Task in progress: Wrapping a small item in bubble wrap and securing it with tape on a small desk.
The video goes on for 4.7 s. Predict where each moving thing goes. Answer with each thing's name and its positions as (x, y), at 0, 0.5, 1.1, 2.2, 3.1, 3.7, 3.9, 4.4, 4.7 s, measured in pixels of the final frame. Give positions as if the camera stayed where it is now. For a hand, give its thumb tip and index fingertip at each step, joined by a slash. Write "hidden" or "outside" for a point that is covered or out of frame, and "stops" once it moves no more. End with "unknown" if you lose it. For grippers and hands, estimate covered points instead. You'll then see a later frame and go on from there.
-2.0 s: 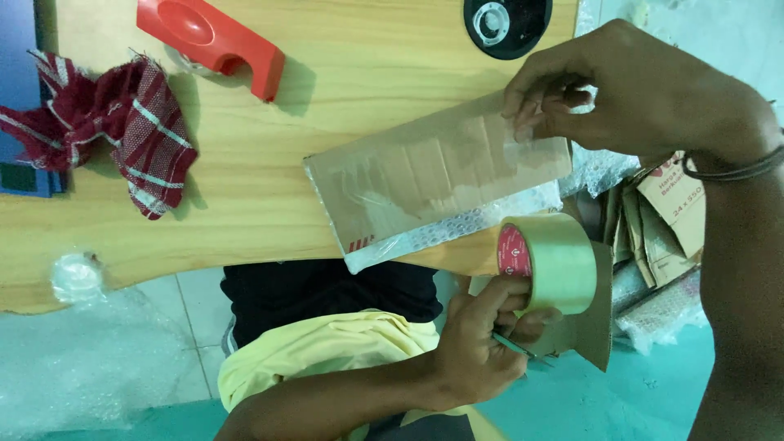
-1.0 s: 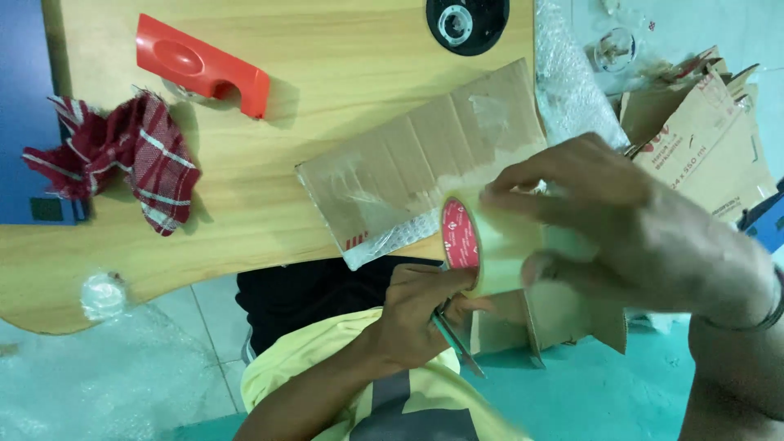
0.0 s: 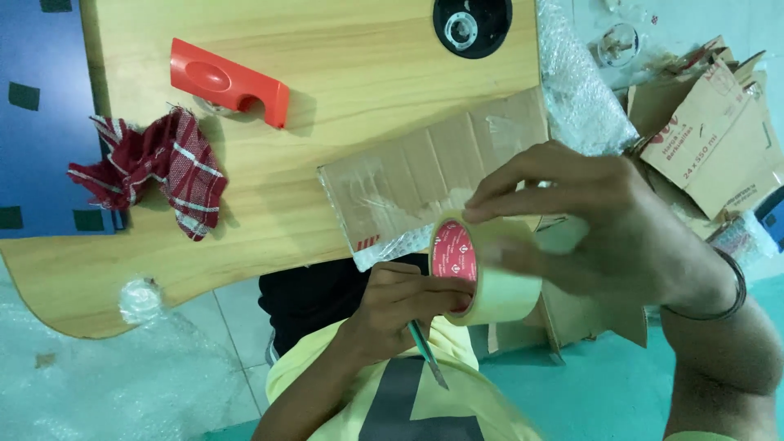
roll of clear packing tape: (485, 269) (480, 259) (479, 262) (476, 265) (467, 266) (467, 269) (468, 271) (462, 258) (499, 284)
green utility knife: (424, 350) (421, 342) (422, 340) (428, 350) (416, 349) (410, 355) (409, 356) (408, 347) (459, 348)
left hand: (446, 309)/(463, 303) (439, 306)/(453, 295) (439, 303)/(454, 293) (444, 309)/(449, 297) (432, 306)/(436, 294) (429, 309)/(434, 294) (428, 311)/(434, 298) (447, 307)/(437, 285) (467, 345)/(471, 311)
right hand: (498, 269)/(476, 223) (499, 241)/(474, 181) (513, 228)/(500, 220) (541, 241)/(530, 219) (514, 250)/(531, 214) (528, 261)/(542, 223) (538, 264)/(556, 229) (568, 279)/(570, 216) (555, 270)/(560, 191)

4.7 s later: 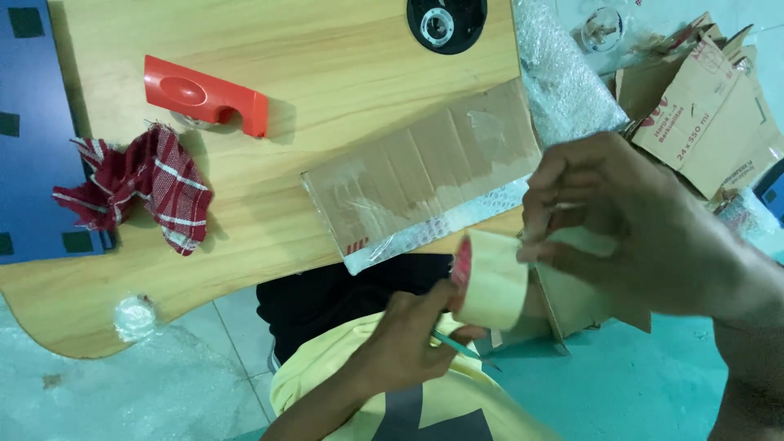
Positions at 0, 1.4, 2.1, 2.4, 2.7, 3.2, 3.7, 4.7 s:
roll of clear packing tape: (490, 279) (511, 239) (506, 239) (527, 233) (498, 258) (474, 304) (477, 306) (485, 311)
flat cardboard and bubble wrap package: (424, 174) (424, 174) (424, 174) (409, 177) (420, 172) (441, 193) (452, 200) (453, 203)
green utility knife: (456, 345) (474, 294) (466, 293) (489, 288) (459, 325) (420, 361) (421, 370) (434, 362)
left hand: (464, 342)/(466, 307) (519, 286)/(519, 287) (510, 284)/(507, 298) (530, 296)/(528, 273) (494, 308)/(486, 296) (454, 350)/(451, 333) (461, 350)/(453, 334) (476, 358)/(466, 333)
right hand: (544, 262)/(542, 182) (471, 156)/(474, 88) (482, 153)/(454, 138) (481, 154)/(460, 133) (496, 174)/(476, 138) (522, 243)/(495, 182) (526, 244)/(493, 185) (491, 254)/(473, 238)

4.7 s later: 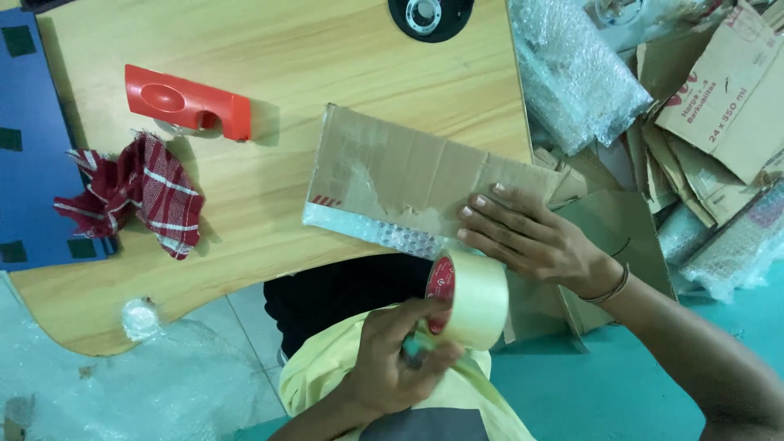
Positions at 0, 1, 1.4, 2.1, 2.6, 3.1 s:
roll of clear packing tape: (468, 299) (447, 299) (453, 301) (478, 257) (486, 202) (495, 189)
flat cardboard and bubble wrap package: (425, 187) (427, 184) (433, 195) (420, 155) (439, 115) (443, 101)
green utility knife: (413, 349) (409, 347) (413, 330) (419, 323) (429, 265) (437, 246)
left hand: (456, 347)/(447, 321) (440, 346)/(433, 324) (423, 338)/(437, 321) (444, 307)/(450, 280) (481, 242)/(477, 242) (497, 236)/(482, 229)
right hand: (483, 239)/(461, 223) (498, 239)/(462, 214) (516, 251)/(475, 222) (524, 216)/(489, 164) (538, 157)/(512, 128) (544, 142)/(515, 128)

